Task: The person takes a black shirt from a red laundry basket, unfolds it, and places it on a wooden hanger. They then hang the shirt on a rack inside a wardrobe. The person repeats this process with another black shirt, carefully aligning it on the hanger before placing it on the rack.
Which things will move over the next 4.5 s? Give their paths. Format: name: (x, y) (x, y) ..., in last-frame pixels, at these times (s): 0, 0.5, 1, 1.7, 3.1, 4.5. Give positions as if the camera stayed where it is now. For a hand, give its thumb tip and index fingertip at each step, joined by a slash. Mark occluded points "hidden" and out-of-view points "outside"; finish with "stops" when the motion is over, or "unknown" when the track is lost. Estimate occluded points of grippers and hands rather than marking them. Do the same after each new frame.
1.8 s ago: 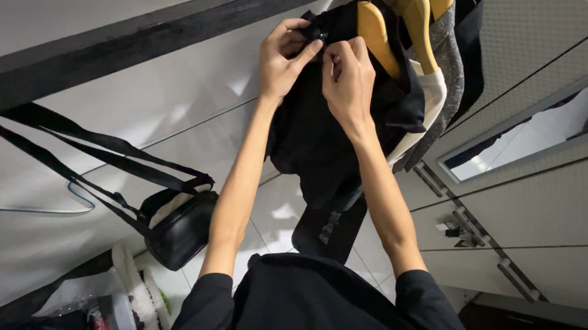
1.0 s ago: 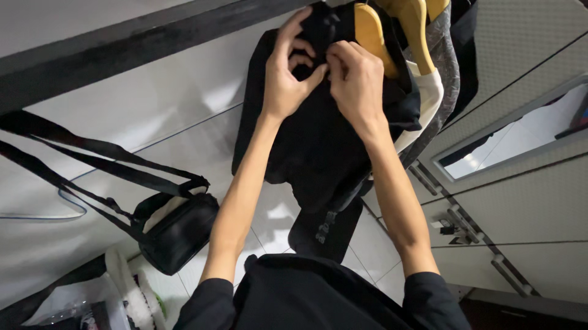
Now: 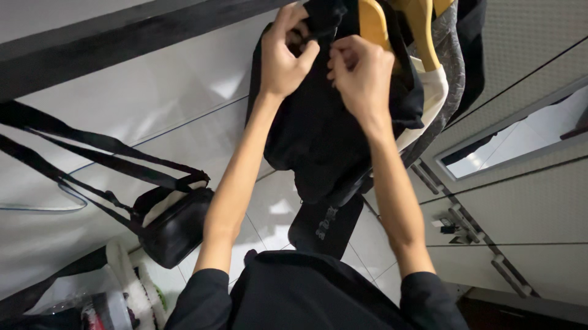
black collared shirt: (320, 117) (314, 115) (312, 113) (314, 115) (323, 119) (329, 105)
left hand: (317, 41)/outside (308, 11)/(311, 17) (312, 44)/(318, 6) (312, 55)/(321, 39) (315, 45)/(316, 34) (309, 32)/(320, 7)
right hand: (335, 50)/(334, 46) (319, 56)/(323, 47) (322, 55)/(329, 60) (349, 49)/(343, 55) (332, 52)/(339, 55) (317, 60)/(324, 53)

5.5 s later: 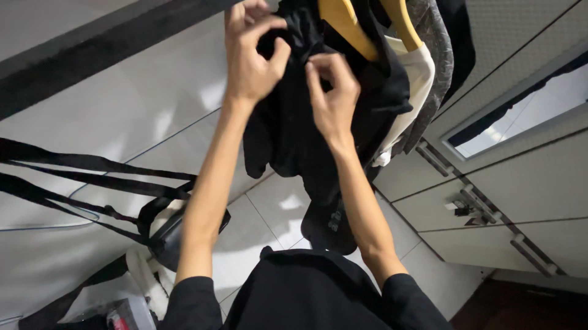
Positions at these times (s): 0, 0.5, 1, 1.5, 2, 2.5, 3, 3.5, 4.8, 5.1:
black collared shirt: (305, 108) (320, 104) (318, 98) (322, 99) (322, 89) (310, 94) (321, 102) (311, 101) (314, 105) (315, 93)
left hand: (289, 42)/(280, 25) (294, 32)/(289, 21) (281, 33)/(275, 28) (265, 82)/(265, 71) (293, 73)/(279, 61) (246, 80)/(214, 70) (311, 55)/(299, 22) (279, 52)/(278, 49) (280, 88)/(277, 84) (317, 94)/(305, 76)
right hand: (308, 67)/(313, 64) (365, 66)/(377, 59) (369, 67)/(372, 62) (391, 108)/(397, 102) (341, 138)/(343, 118) (345, 120)/(351, 99) (345, 110)/(345, 98) (336, 107)/(341, 79) (356, 108)/(372, 99) (303, 121)/(317, 95)

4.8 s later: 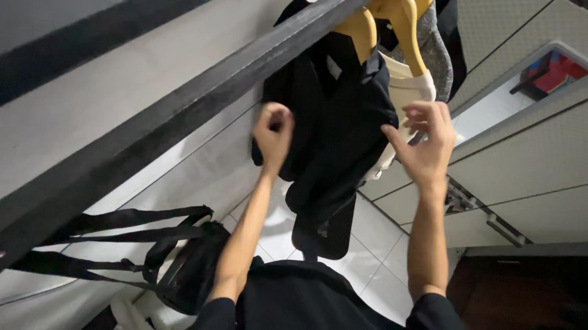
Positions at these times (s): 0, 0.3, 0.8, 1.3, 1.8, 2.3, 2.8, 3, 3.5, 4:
black collared shirt: (329, 124) (328, 112) (335, 110) (329, 110) (323, 107) (316, 123) (316, 123) (316, 123) hidden hidden
left hand: (293, 110)/(290, 106) (330, 113)/(319, 97) (322, 118)/(322, 111) (330, 122)/(326, 117) (323, 132)/(317, 127) (293, 181)/(293, 174) (282, 314)/(279, 307) outside outside outside
right hand: (385, 127)/(401, 118) (329, 142)/(341, 116) (327, 110)/(334, 113) (326, 107)/(320, 118) (320, 114)/(318, 126) (334, 180)/(333, 179) (318, 255)/(315, 255) (313, 302)/(308, 302) outside outside

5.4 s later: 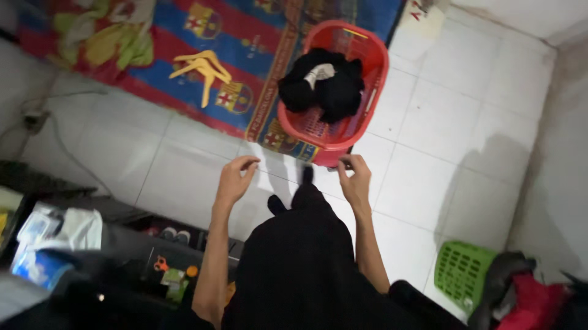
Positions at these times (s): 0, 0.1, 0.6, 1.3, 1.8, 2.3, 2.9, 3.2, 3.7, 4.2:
black T-shirt with white print: (318, 81) (318, 81) (318, 81) (310, 81) (305, 112) (289, 99) (324, 69) (330, 83) (343, 74) (334, 55)
left hand: (256, 164)/(258, 159) (255, 148)/(257, 144) (276, 92)/(278, 90) (265, 89)/(266, 88) (269, 99)/(282, 79) (265, 76)/(280, 71) (317, 7)/outside (323, 43)/(327, 31) outside outside
right hand: (339, 161)/(341, 158) (333, 148)/(335, 145) (302, 94)/(304, 91) (286, 81)/(292, 73) (285, 110)/(284, 110) (284, 80)/(289, 74) (372, 46)/(372, 42) (357, 34)/(359, 32) (392, 51)/(397, 51) (368, 76)/(375, 76)

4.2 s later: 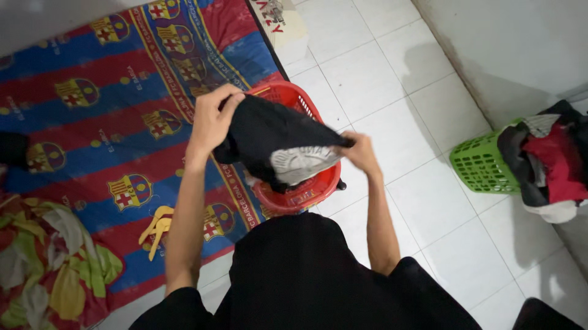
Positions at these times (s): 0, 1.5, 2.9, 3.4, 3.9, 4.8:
black T-shirt with white print: (280, 145) (283, 169) (331, 165) (342, 139) (332, 114) (344, 187)
left hand: (241, 93)/(240, 93) (272, 182)/(266, 160) (269, 128)/(273, 119) (333, 88)/(337, 88) (340, 76)/(320, 55) (322, 203)/(324, 180)
right hand: (331, 150)/(336, 145) (314, 192)/(316, 185) (416, 158)/(416, 155) (392, 145)/(399, 144) (319, 176)/(325, 170) (370, 138)/(369, 133)

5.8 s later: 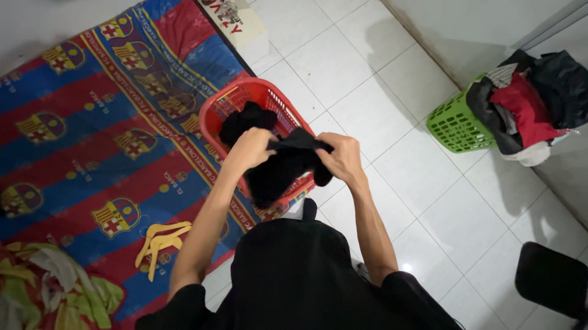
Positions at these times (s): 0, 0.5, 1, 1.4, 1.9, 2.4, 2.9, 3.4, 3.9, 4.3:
black T-shirt with white print: (289, 163) (295, 115) (291, 111) (290, 166) (291, 177) (295, 167) (288, 173) (296, 166) (288, 162) (293, 164)
left hand: (271, 152)/(277, 142) (210, 85)/(216, 61) (186, 97)/(186, 78) (208, 162)/(211, 157) (212, 157)/(217, 154) (228, 156)/(227, 147) (224, 155)/(222, 151) (223, 138)/(227, 140) (236, 144)/(236, 137) (239, 148)/(241, 143)
right hand: (320, 147)/(318, 141) (387, 109)/(384, 98) (403, 106)/(402, 99) (382, 161)/(382, 156) (383, 172)/(381, 163) (373, 174)/(374, 170) (364, 166)/(364, 163) (373, 149)/(375, 149) (355, 153)/(356, 150) (360, 152)/(357, 149)

